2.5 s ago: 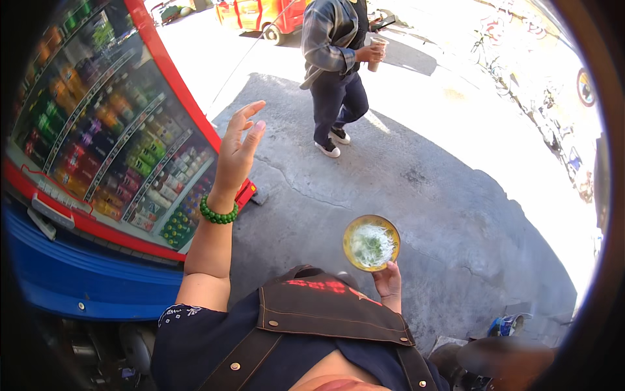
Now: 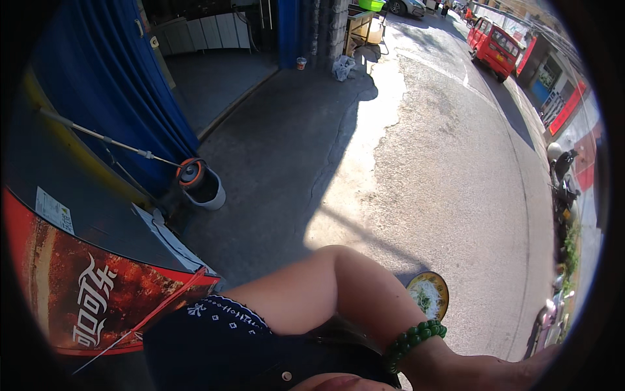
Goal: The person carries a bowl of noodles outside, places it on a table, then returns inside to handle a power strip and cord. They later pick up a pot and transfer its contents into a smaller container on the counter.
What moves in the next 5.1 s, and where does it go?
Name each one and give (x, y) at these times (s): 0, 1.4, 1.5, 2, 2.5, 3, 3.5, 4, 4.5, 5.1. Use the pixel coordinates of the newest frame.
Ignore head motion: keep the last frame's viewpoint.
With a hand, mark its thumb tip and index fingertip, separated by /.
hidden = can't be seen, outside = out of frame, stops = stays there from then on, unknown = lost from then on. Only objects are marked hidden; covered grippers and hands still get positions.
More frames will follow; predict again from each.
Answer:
yellow noodle bowl: hidden (428, 64) (421, 53) (426, 41) (424, 35) (404, 24) (390, 16) (379, 20) (390, 23) (368, 10)
left hand: (552, 294)/(564, 323) (387, 48)/(388, 48) (386, 41)/(387, 42) (402, 31)/(402, 32) (405, 20)/(406, 21) (391, 16)/(392, 16) (383, 14)/(384, 15) stops

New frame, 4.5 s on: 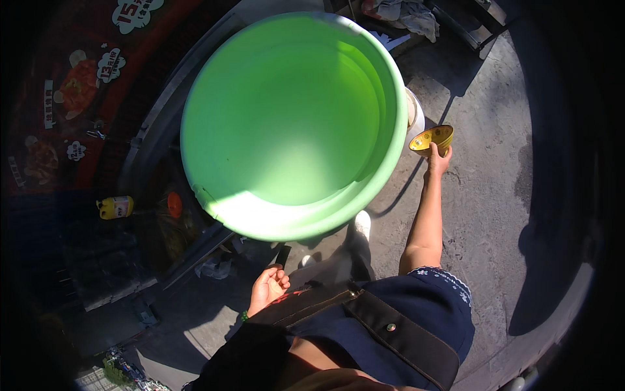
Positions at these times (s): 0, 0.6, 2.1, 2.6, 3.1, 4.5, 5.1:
yellow noodle bowl: (432, 141) (210, 198) hidden hidden hidden hidden hidden
left hand: (273, 269)/(278, 268) (213, 312)/(216, 309) (112, 349)/(107, 346) (124, 299)/(120, 296) (133, 285)/(135, 285) (119, 263)/(121, 262) (115, 260)/(116, 259)
right hand: (428, 144)/(444, 145) (224, 202)/(227, 193) (154, 322)/(154, 325) (125, 300)/(125, 302) (134, 248)/(134, 249) (108, 217)/(109, 217) (102, 227)/(103, 226)

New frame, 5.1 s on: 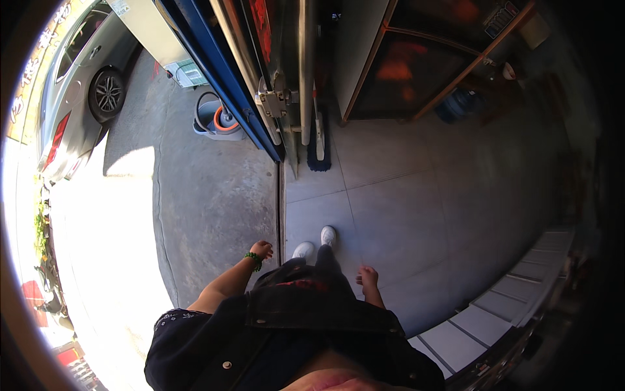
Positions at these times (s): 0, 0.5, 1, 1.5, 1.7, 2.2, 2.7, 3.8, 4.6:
left hand: (269, 245)/(271, 246) (252, 238)/(254, 238) (260, 240)/(263, 240) (226, 277)/(228, 276) (220, 272)/(222, 271) (177, 246)/(181, 247) (139, 182)/(142, 186) (114, 89)/(115, 91) (156, 27)/(155, 29)
right hand: (361, 268)/(361, 267) (371, 230)/(370, 229) (362, 210)/(362, 210) (299, 200)/(298, 200) (276, 199)/(275, 199) (203, 155)/(203, 157) (172, 118)/(172, 120) (161, 30)/(161, 31) outside

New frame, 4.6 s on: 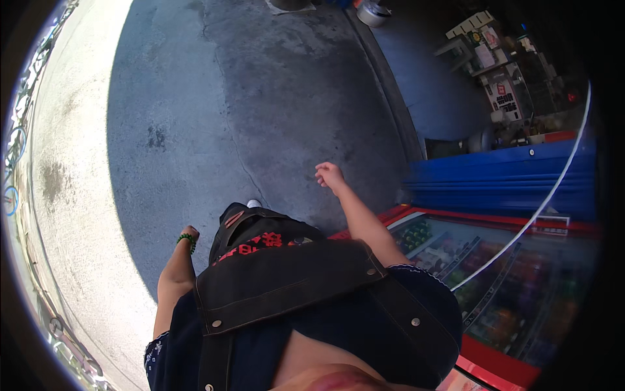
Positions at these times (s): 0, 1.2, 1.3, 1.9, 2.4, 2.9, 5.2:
left hand: (194, 232)/(194, 235) (380, 86)/(379, 87) (397, 81)/(397, 83) (423, 55)/(422, 57) (442, 80)/(440, 82) (437, 94)/(433, 95) (441, 99)/(437, 98)
right hand: (319, 171)/(316, 168) (406, 146)/(406, 148) (435, 130)/(434, 131) (447, 142)/(444, 141) (489, 167)/(486, 169) (485, 182)/(479, 185) (456, 185)/(454, 188)

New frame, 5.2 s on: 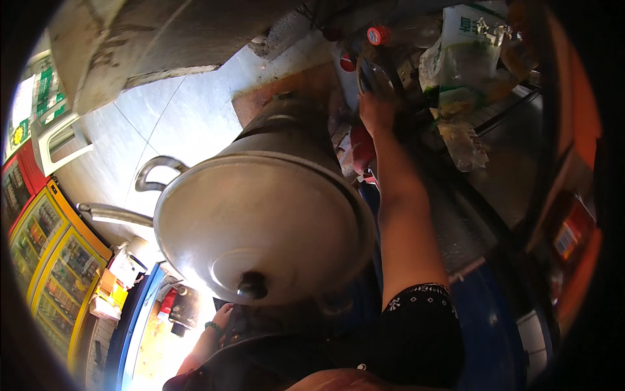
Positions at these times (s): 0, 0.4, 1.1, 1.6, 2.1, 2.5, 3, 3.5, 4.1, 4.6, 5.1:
white power strip with cord: (372, 78) (387, 92) (342, 151) (366, 278) (396, 282) (395, 235) (315, 231) (174, 300) outside (348, 257) (315, 189)
left hand: (235, 308)/(238, 305) (240, 302)/(242, 300) (229, 296)/(232, 290) (217, 295)/(220, 289) (209, 289)/(213, 283) (211, 288)/(215, 284) (193, 286)/(198, 279) (156, 302)/(130, 261) unknown
right hand: (362, 96)/(369, 101) (381, 108)/(390, 111) (454, 144)/(453, 136) (549, 340)/(549, 295) unknown

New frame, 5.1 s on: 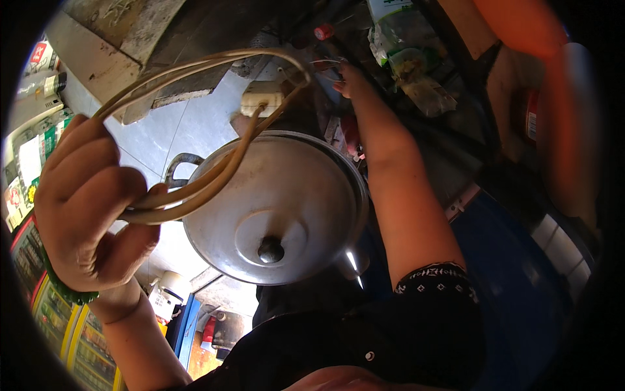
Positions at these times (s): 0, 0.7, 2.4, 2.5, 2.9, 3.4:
white power strip with cord: (262, 103) (291, 114) (74, 322) hidden hidden outside
left hand: (148, 218)/(122, 195) (215, 152)/(216, 128) unknown
right hand: (338, 62)/(337, 69) (349, 88)/(351, 93) unknown

